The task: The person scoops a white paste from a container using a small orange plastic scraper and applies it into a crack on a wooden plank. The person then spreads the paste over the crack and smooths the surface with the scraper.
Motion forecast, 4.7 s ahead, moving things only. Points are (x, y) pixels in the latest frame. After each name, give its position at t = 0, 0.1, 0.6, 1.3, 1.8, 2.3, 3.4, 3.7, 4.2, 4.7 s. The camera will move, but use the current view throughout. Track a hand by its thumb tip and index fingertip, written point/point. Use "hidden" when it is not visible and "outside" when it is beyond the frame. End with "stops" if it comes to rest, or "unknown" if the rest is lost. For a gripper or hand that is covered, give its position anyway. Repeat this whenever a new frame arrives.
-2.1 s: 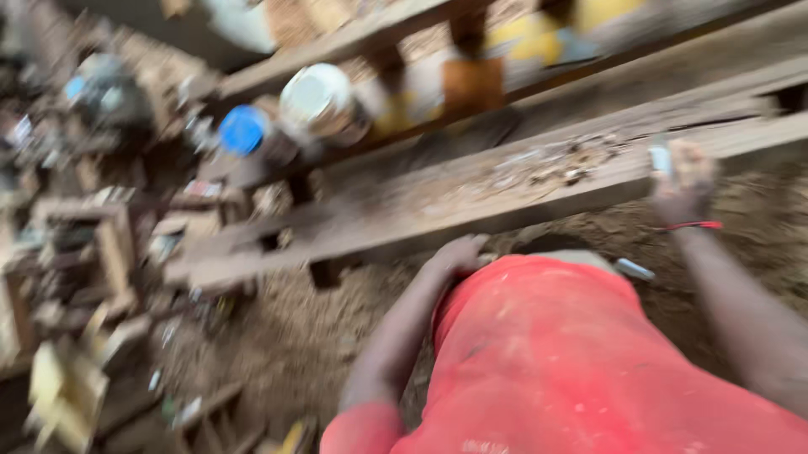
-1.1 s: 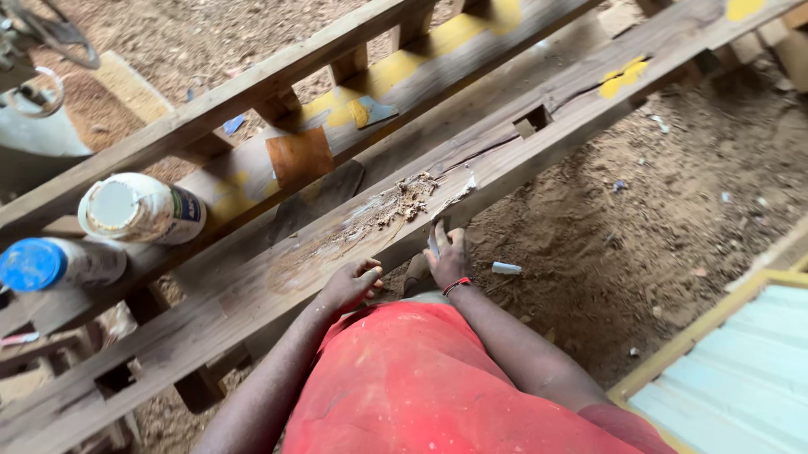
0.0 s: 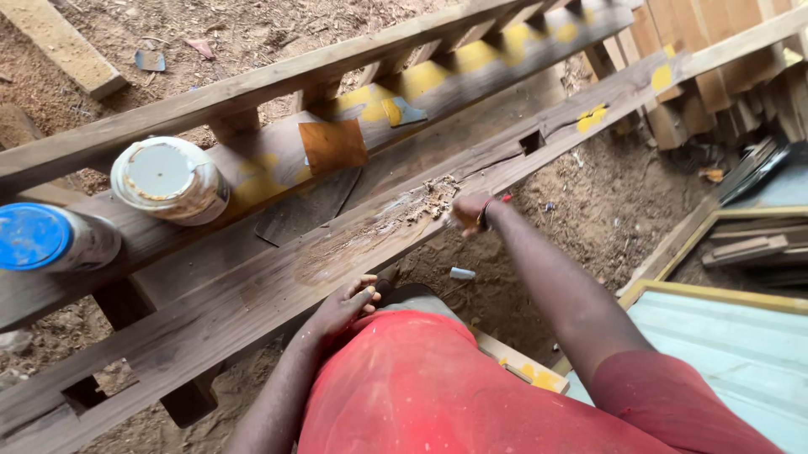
small orange plastic scraper with paste-coated edge: (460, 221) (448, 228) (429, 229) (414, 233) (444, 183) (430, 213) (428, 205) (421, 215) (436, 213) (441, 195)
left hand: (373, 289)/(377, 279) (373, 287)/(377, 277) (366, 285)/(371, 277) (377, 289)/(382, 280) (368, 291)/(375, 284) (377, 274)/(382, 269) (390, 279)/(394, 278) (385, 278)/(388, 269) (387, 274)/(389, 271) (363, 273)/(367, 274)
right hand: (454, 208)/(456, 215) (448, 215)/(443, 222) (430, 248)/(433, 231) (410, 228)/(419, 236) (439, 177)/(450, 182) (431, 203)/(421, 201) (430, 234)/(432, 224) (425, 227)/(425, 212) (448, 224)/(449, 217) (442, 211)/(449, 194)

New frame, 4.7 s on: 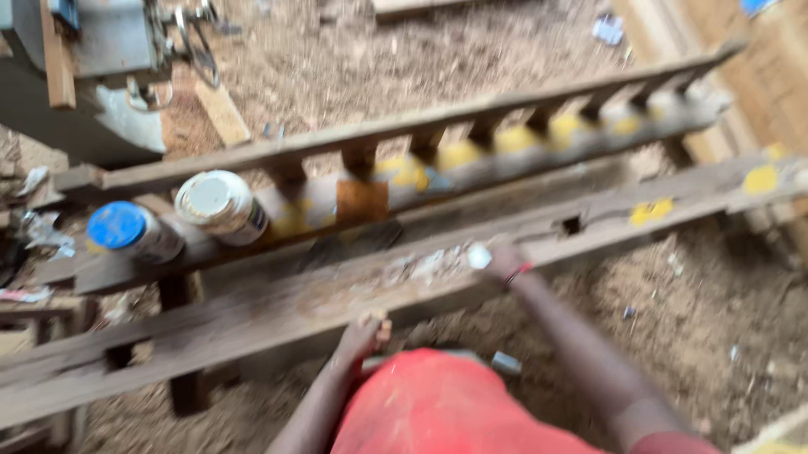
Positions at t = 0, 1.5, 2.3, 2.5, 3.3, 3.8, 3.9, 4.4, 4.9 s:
small orange plastic scraper with paste-coated edge: (480, 257) (350, 312) (324, 337) (372, 305) (510, 273) (433, 315) (435, 322) (493, 274) (513, 255)
left hand: (384, 313)/(388, 316) (336, 398)/(339, 393) (400, 364)/(403, 361) (397, 356)/(398, 351) (487, 324)/(489, 319) (465, 322)/(467, 320) (455, 327)/(457, 324) (437, 323)/(440, 318) (444, 305)/(448, 300)
right hand: (477, 273)/(490, 259) (356, 309)/(361, 301) (334, 330)/(335, 329) (387, 301)/(383, 302) (522, 267)/(515, 269) (448, 312)/(446, 306) (444, 320)/(442, 315) (503, 274)/(500, 273) (511, 241)/(492, 247)

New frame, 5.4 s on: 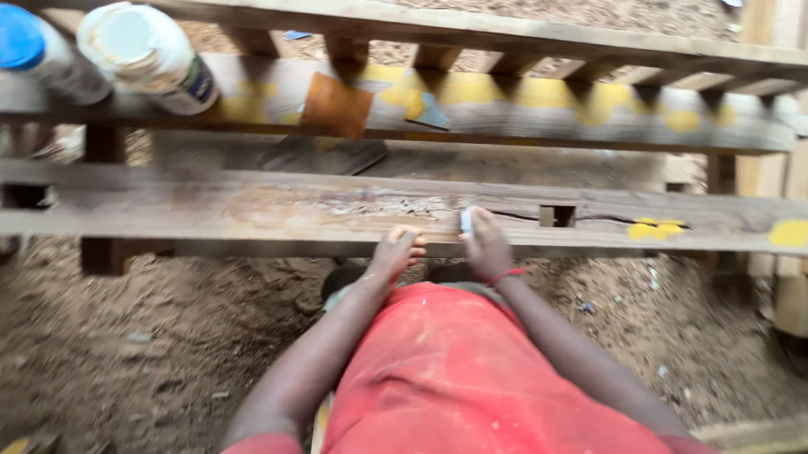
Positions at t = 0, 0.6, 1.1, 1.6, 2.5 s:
small orange plastic scraper with paste-coated edge: (467, 222) (470, 242) (487, 249) (490, 246) (506, 233)
right hand: (461, 234)/(470, 209) (472, 258)/(479, 253) (484, 257)/(491, 243) (489, 254)/(503, 228) (501, 241)/(513, 243)

